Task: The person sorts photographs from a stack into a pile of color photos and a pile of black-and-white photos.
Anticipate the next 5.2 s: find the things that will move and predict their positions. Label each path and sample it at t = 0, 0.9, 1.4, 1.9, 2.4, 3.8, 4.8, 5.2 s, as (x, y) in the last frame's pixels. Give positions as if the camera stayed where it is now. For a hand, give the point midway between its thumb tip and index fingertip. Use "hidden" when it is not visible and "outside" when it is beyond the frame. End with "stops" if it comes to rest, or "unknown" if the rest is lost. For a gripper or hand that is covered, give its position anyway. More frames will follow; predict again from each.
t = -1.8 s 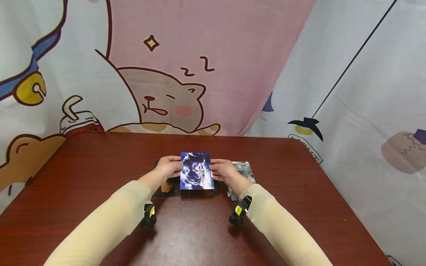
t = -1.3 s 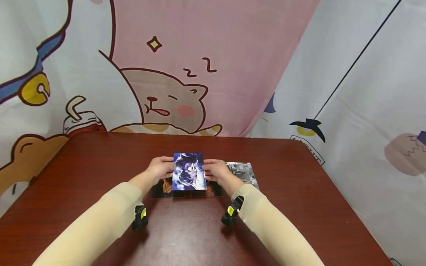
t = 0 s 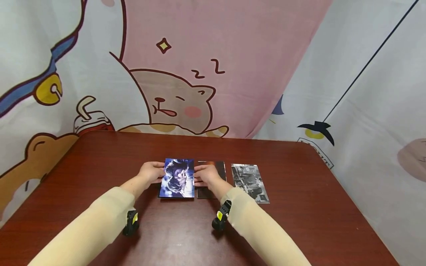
dark orange color photo: (212, 180) (212, 180) (212, 180) (212, 180) (212, 180) (217, 170) (205, 170) (199, 170)
left hand: (169, 170) (172, 167) (192, 165) (203, 169) (205, 170) (204, 162) (194, 162) (188, 162)
right hand: (197, 172) (204, 169) (221, 168) (233, 168) (232, 170) (231, 165) (221, 165) (215, 164)

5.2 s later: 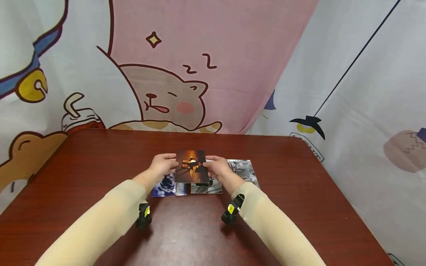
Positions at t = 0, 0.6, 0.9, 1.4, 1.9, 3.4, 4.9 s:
dark orange color photo: (192, 166) (180, 169) (177, 170) (172, 174) stops
black-and-white photo with striped pattern: (207, 183) (207, 183) (207, 183) (207, 183) (207, 183) (207, 183) (210, 169)
left hand: (181, 159) (170, 161) (168, 164) (163, 166) (161, 165) (195, 162) (197, 163)
right hand: (208, 161) (199, 163) (196, 165) (191, 167) (190, 165) (224, 161) (227, 162)

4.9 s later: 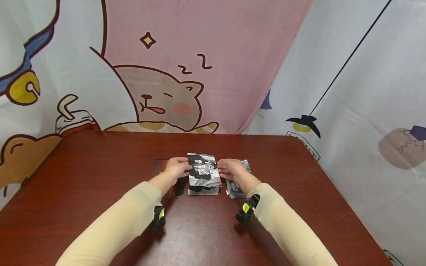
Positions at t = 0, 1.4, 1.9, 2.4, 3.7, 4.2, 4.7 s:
black-and-white photo with striped pattern: (204, 170) (218, 169) (227, 171) (234, 173) (242, 177) stops
left hand: (194, 164) (208, 162) (217, 163) (224, 165) (231, 171) (231, 169) (222, 163)
right hand: (223, 163) (233, 164) (241, 166) (248, 168) (256, 173) (256, 173) (252, 169)

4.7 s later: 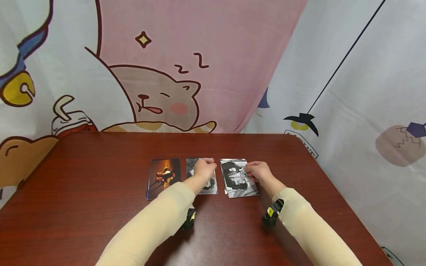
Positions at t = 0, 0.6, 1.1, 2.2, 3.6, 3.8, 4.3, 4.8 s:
black-and-white portrait photo: (201, 176) (201, 176) (201, 176) (201, 171) (214, 167) (217, 168) (226, 169) (233, 170)
left hand: (220, 163) (197, 160) (191, 165) (195, 160) (206, 160) (209, 161) (216, 162) (223, 164)
right hand: (250, 168) (234, 166) (224, 166) (220, 165) (230, 164) (234, 163) (242, 164) (249, 164)

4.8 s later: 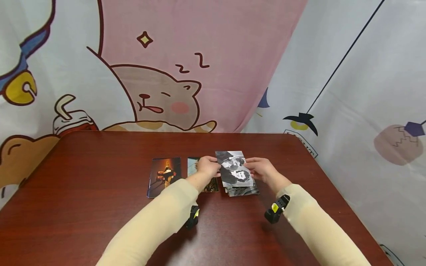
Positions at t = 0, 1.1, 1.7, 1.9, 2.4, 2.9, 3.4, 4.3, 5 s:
black-and-white portrait photo: (234, 168) (240, 173) (238, 176) stops
color photo of outdoor scene: (202, 175) (202, 175) (202, 175) (202, 175) (202, 175) (202, 175) (202, 175) (200, 164) (201, 165)
left hand: (224, 163) (230, 167) (227, 164) (218, 160) (197, 159) stops
right hand: (249, 163) (255, 168) (255, 167) (251, 166) (235, 165) (225, 163) (222, 164) stops

